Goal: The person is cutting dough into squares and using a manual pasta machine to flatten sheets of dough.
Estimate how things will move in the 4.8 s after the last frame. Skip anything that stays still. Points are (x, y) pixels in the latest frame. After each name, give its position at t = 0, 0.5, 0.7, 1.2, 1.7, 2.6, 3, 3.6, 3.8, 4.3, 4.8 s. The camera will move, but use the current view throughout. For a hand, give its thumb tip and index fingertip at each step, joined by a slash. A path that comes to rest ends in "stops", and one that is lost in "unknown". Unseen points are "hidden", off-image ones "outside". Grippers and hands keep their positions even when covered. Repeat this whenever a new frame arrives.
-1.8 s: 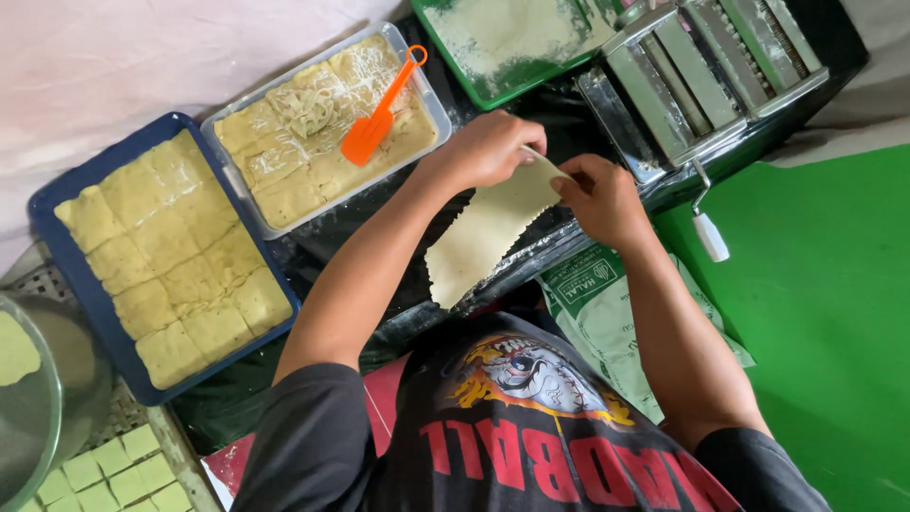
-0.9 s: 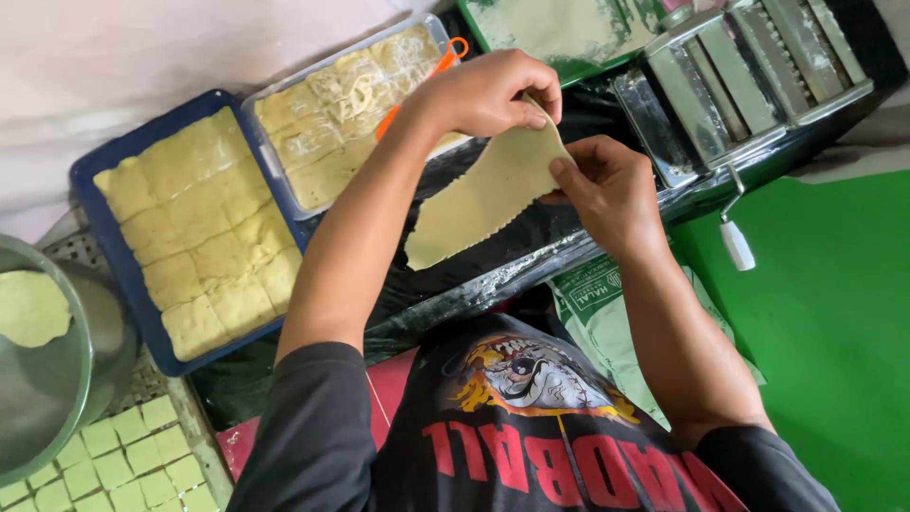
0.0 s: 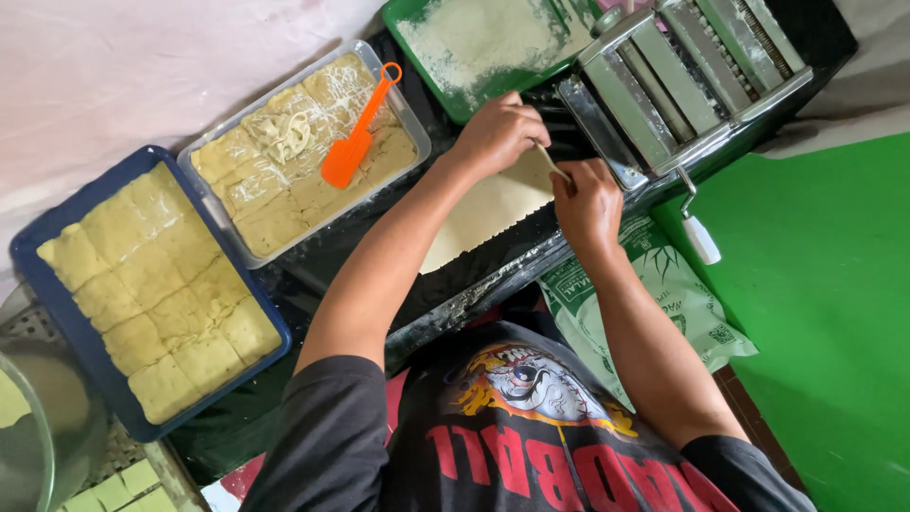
pale dough sheet: (493, 208) (478, 204) (478, 203) (480, 204) (482, 203) (512, 194) (511, 195) (477, 211) (469, 209) (446, 199) (469, 191)
left hand: (532, 150)/(541, 144) (464, 191)/(478, 189) (459, 193)/(474, 189) (458, 199)/(472, 195) (456, 200)/(472, 195) (515, 223)/(507, 174) (504, 211)/(498, 174) (499, 159)/(516, 156) (477, 161)/(495, 160) (407, 198)/(428, 198) (474, 221)/(459, 176)
right hand: (553, 174)/(561, 167) (496, 220)/(491, 208) (492, 223)/(488, 211) (489, 228)/(483, 215) (490, 233)/(483, 218) (515, 167)/(524, 124) (530, 163)/(536, 124) (518, 189)/(534, 178) (509, 189)/(520, 179) (449, 222)/(451, 211) (470, 185)/(480, 142)

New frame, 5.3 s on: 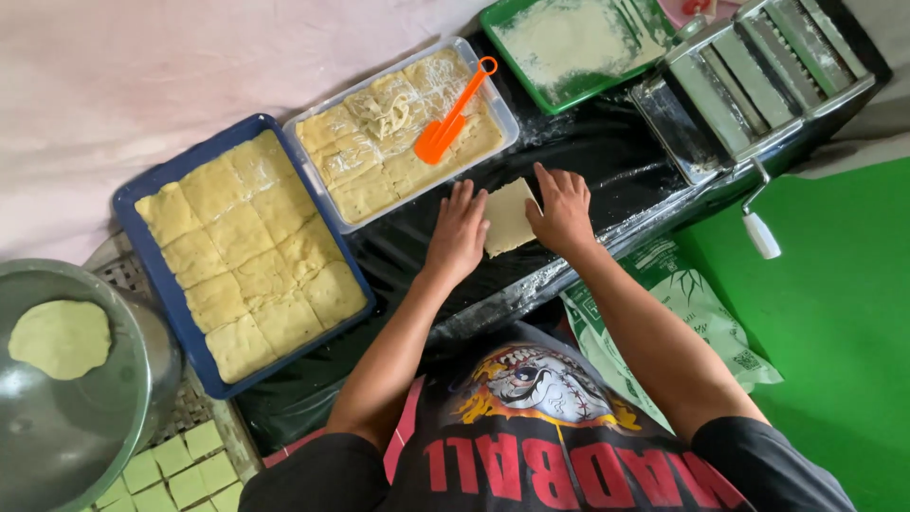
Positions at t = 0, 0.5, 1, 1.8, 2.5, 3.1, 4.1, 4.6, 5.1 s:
pale dough sheet: (508, 216) (499, 214) (548, 218) (701, 168) (683, 184) (688, 183) (668, 165) (671, 160) (668, 138)
pasta machine crank with white grip: (754, 223) (754, 223) (754, 223) (743, 313) (710, 313) (687, 354) (878, 299) (744, 277) (678, 300)
left hand: (491, 228)/(483, 194) (471, 217)/(466, 182) (528, 221)/(539, 199) (691, 170)/(715, 147) (662, 182)/(692, 163) (669, 185)/(706, 164) (571, 174)/(612, 162) (583, 166)/(614, 169) (590, 155)/(606, 150)
right hand: (526, 206)/(534, 165) (517, 201)/(526, 186) (579, 225)/(584, 208) (682, 312)/(706, 294) (658, 309)/(671, 320) (619, 359)/(635, 375) (792, 295)/(816, 285) (707, 272)/(717, 281) (634, 312)/(638, 320)

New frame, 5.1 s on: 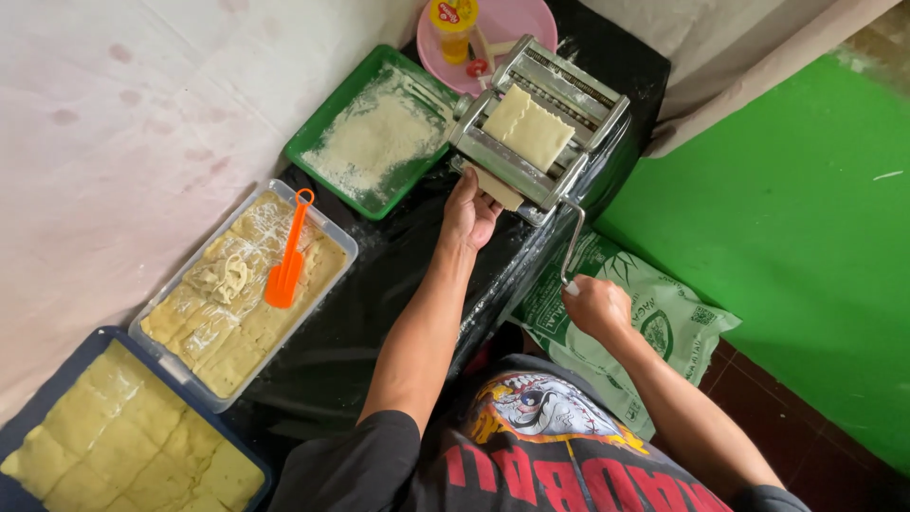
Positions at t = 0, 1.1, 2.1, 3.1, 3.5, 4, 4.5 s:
pale dough sheet: (526, 129) (496, 191) (485, 177) (479, 187) (473, 183) (471, 193) (478, 197)
pasta machine crank with white grip: (567, 274) (642, 200) (652, 207) (586, 234) (606, 224) (692, 128) (622, 190)
left hand: (466, 170)/(482, 159) (473, 211)/(471, 181) (455, 216)/(449, 184) (444, 233)/(439, 205) (436, 236)/(430, 211) (426, 257)/(419, 220) (430, 260)/(424, 229)
right hand: (567, 291)/(576, 296) (650, 206)/(659, 206) (656, 206)/(675, 214) (584, 252)/(593, 251) (605, 240)/(625, 240) (720, 138)/(722, 139) (627, 202)/(632, 201)

